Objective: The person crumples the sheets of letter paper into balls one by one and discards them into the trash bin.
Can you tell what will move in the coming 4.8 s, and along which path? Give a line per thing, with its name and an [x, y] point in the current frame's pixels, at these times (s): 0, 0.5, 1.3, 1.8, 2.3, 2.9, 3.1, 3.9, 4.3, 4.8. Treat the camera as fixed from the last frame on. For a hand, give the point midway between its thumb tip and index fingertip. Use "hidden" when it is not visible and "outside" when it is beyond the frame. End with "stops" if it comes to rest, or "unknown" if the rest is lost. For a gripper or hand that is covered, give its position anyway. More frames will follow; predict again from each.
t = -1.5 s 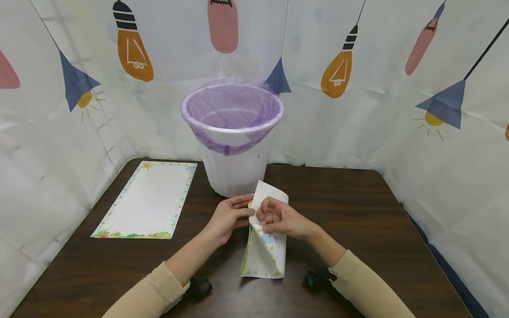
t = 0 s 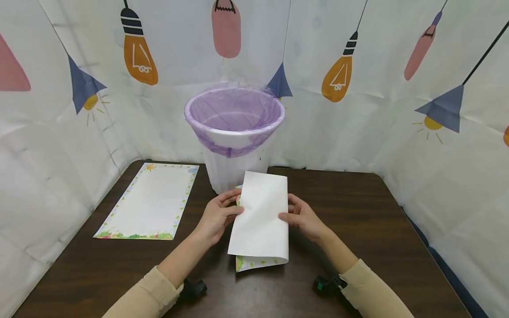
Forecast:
white letter paper with colorful border: [261, 220] [263, 218] [265, 211] [265, 211] [268, 209] [272, 218] [274, 222] [266, 218] [262, 218] [266, 214]
left hand: [235, 202] [232, 201] [243, 208] [245, 207] [244, 206] [234, 205] [245, 210] stops
right hand: [270, 208] [271, 206] [274, 204] [272, 203] [275, 199] [278, 204] [277, 207] [281, 197] [274, 202] [272, 204]

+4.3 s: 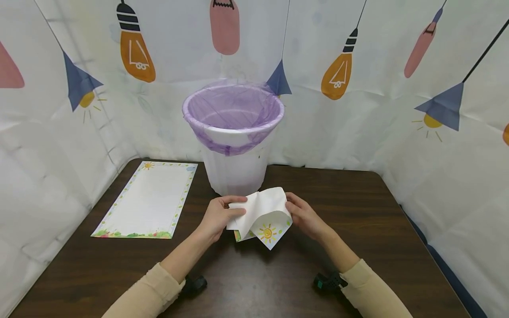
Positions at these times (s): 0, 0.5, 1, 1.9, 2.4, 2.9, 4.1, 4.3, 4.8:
white letter paper with colorful border: [261, 216] [265, 213] [267, 223] [268, 224] [267, 213] [269, 214] [263, 217] [261, 211] [264, 206]

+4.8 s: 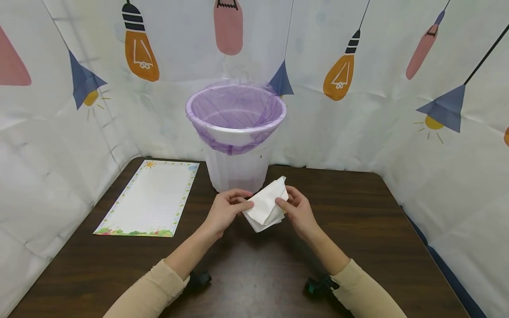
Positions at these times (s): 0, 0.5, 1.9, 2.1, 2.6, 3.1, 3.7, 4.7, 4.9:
white letter paper with colorful border: [266, 206] [269, 216] [266, 213] [265, 213] [267, 213] [267, 211] [267, 210] [268, 217] [265, 217]
left hand: [245, 201] [254, 211] [251, 208] [251, 208] [253, 212] [251, 209] [249, 208] [253, 214] [251, 213]
right hand: [269, 196] [266, 203] [262, 207] [261, 210] [265, 211] [264, 205] stops

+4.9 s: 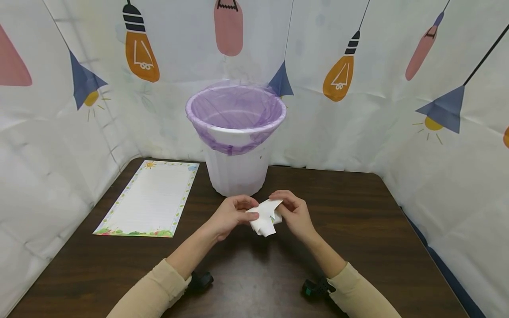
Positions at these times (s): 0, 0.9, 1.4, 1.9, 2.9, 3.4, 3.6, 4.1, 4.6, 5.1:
white letter paper with colorful border: [265, 217] [262, 204] [262, 210] [259, 210] [259, 206] [259, 209] [260, 209] [259, 213] [261, 210] [261, 209]
left hand: [251, 214] [248, 204] [252, 207] [250, 206] [247, 201] [245, 208] [243, 205] [249, 204] [251, 206] [252, 207]
right hand: [265, 203] [259, 203] [258, 208] [256, 209] [256, 203] [256, 205] [259, 207] [258, 209] [257, 202] [258, 200]

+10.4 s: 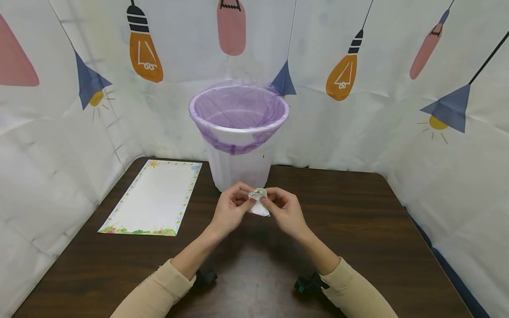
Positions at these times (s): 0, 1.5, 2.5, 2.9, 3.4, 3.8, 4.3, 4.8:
white letter paper with colorful border: [259, 201] [263, 205] [258, 196] [260, 196] [261, 203] [262, 197] [268, 182] [278, 159]
left hand: [249, 199] [254, 201] [249, 191] [250, 191] [253, 197] [252, 192] [249, 178] [196, 122]
right hand: [252, 199] [256, 203] [253, 196] [255, 199] [257, 205] [257, 197] [264, 181] [276, 158]

